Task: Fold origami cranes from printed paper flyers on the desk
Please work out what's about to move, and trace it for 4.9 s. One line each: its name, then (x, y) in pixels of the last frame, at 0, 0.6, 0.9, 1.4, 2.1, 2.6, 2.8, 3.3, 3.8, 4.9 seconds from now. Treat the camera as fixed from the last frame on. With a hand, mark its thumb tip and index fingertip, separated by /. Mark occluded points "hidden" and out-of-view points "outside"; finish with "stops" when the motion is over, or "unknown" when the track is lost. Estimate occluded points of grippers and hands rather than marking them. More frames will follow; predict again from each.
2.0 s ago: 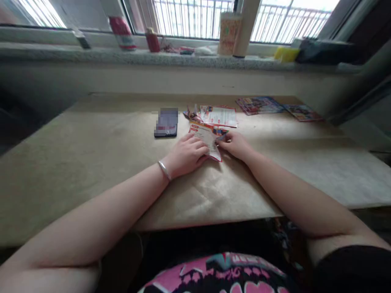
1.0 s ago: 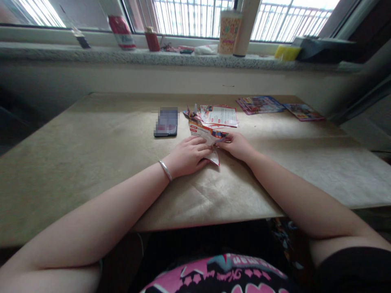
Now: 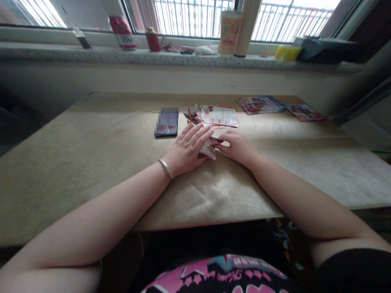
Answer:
folded printed paper flyer: (209, 147) (204, 141) (202, 140) (203, 140) (207, 137) (208, 136) (208, 136) (208, 137) (208, 138) (207, 135)
left hand: (209, 157)/(214, 133) (204, 144)/(204, 134) (207, 144)/(201, 142) (208, 141)/(206, 139) (208, 143)/(209, 141) (205, 140)/(208, 139) (203, 139)/(207, 139) (202, 137)/(207, 139) stops
right hand: (215, 146)/(215, 144) (215, 142)/(210, 142) (211, 145)/(207, 141) (213, 141)/(211, 143) (214, 141)/(216, 143) stops

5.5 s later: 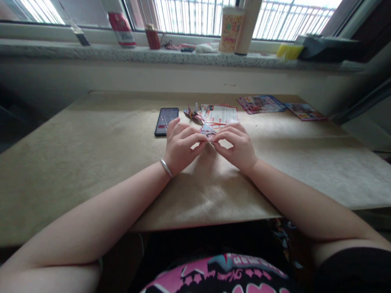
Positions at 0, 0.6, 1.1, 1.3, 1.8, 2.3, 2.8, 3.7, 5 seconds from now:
left hand: (207, 141)/(206, 142) (209, 143)/(208, 144) (208, 142)/(207, 142) (207, 140)/(205, 141) (205, 141)/(205, 142) (205, 140)/(204, 141) (203, 141)/(203, 137) (200, 145)/(207, 137) (209, 156)/(210, 152)
right hand: (214, 142)/(213, 144) (213, 143)/(212, 146) (214, 141)/(213, 144) (214, 141)/(213, 143) (216, 142)/(215, 143) (218, 141)/(217, 141) (221, 138)/(219, 140) (226, 137)/(225, 129) (220, 148)/(218, 148)

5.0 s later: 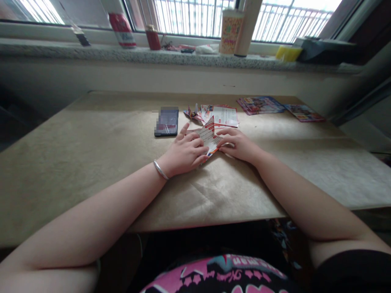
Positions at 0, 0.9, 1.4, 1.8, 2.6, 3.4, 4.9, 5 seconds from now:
folded printed paper flyer: (209, 139) (209, 140) (212, 143) (213, 143) (214, 142) (215, 143) (212, 147) (212, 148)
left hand: (208, 156)/(210, 152) (205, 157)/(212, 152) (204, 162)/(212, 161) (205, 159)/(212, 159) (207, 158)/(212, 156) (211, 163)/(217, 154) (211, 159)/(217, 134) (210, 158)/(216, 133)
right hand: (219, 149)/(217, 149) (219, 139)/(223, 139) (222, 135)/(226, 125) (219, 135)/(222, 136) (219, 144)/(219, 143) (217, 145)/(216, 145) stops

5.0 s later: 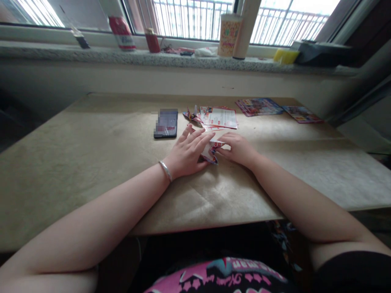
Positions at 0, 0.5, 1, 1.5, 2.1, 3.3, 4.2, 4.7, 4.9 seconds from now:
folded printed paper flyer: (211, 150) (210, 147) (207, 141) (206, 143) (206, 145) (206, 148) (208, 145) stops
left hand: (209, 160)/(216, 135) (208, 156)/(212, 138) (207, 148)/(204, 140) (207, 146)/(206, 142) (208, 145)/(206, 145) (209, 148)/(206, 149) stops
right hand: (216, 149)/(215, 147) (218, 147)/(215, 147) (213, 146)/(212, 136) (213, 144)/(210, 143) (212, 145)/(210, 145) (213, 147)/(214, 149) (212, 148)/(212, 149) stops

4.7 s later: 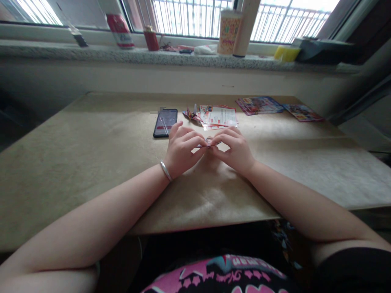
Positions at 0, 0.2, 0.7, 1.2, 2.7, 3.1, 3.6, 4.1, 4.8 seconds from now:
folded printed paper flyer: (208, 144) (208, 143) (208, 142) (208, 142) (210, 128) (208, 133) (207, 136) (208, 138) (209, 139)
left hand: (207, 146)/(206, 147) (207, 147)/(206, 148) (207, 144)/(205, 147) (206, 144)/(203, 147) (205, 143)/(192, 116) (203, 141)/(189, 115) (197, 142)/(187, 113) (198, 144)/(193, 124) (200, 143)/(202, 136)
right hand: (212, 146)/(212, 148) (211, 146)/(210, 149) (215, 144)/(214, 147) (216, 143)/(214, 144) (219, 134)/(220, 134) (214, 139)/(215, 140) (219, 137)/(219, 139) (219, 142)/(220, 143) (216, 143)/(216, 144)

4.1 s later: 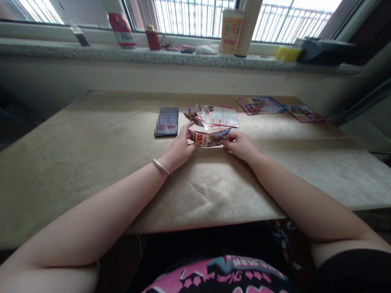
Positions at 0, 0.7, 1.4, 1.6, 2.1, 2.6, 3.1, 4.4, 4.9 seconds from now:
left hand: (199, 143)/(195, 123) (202, 142)/(204, 135) (208, 143)/(206, 136) (211, 143)/(208, 138) (213, 145)/(209, 139) (211, 147)/(209, 138) (211, 148)/(209, 137) (207, 139)/(203, 131) (210, 141)/(207, 135)
right hand: (220, 142)/(221, 143) (218, 143)/(218, 144) (214, 142)/(212, 142) (213, 141)/(212, 140) (209, 145)/(210, 140) (208, 147)/(209, 140) (208, 149)/(208, 138) (210, 142)/(209, 140) (211, 138)/(213, 140)

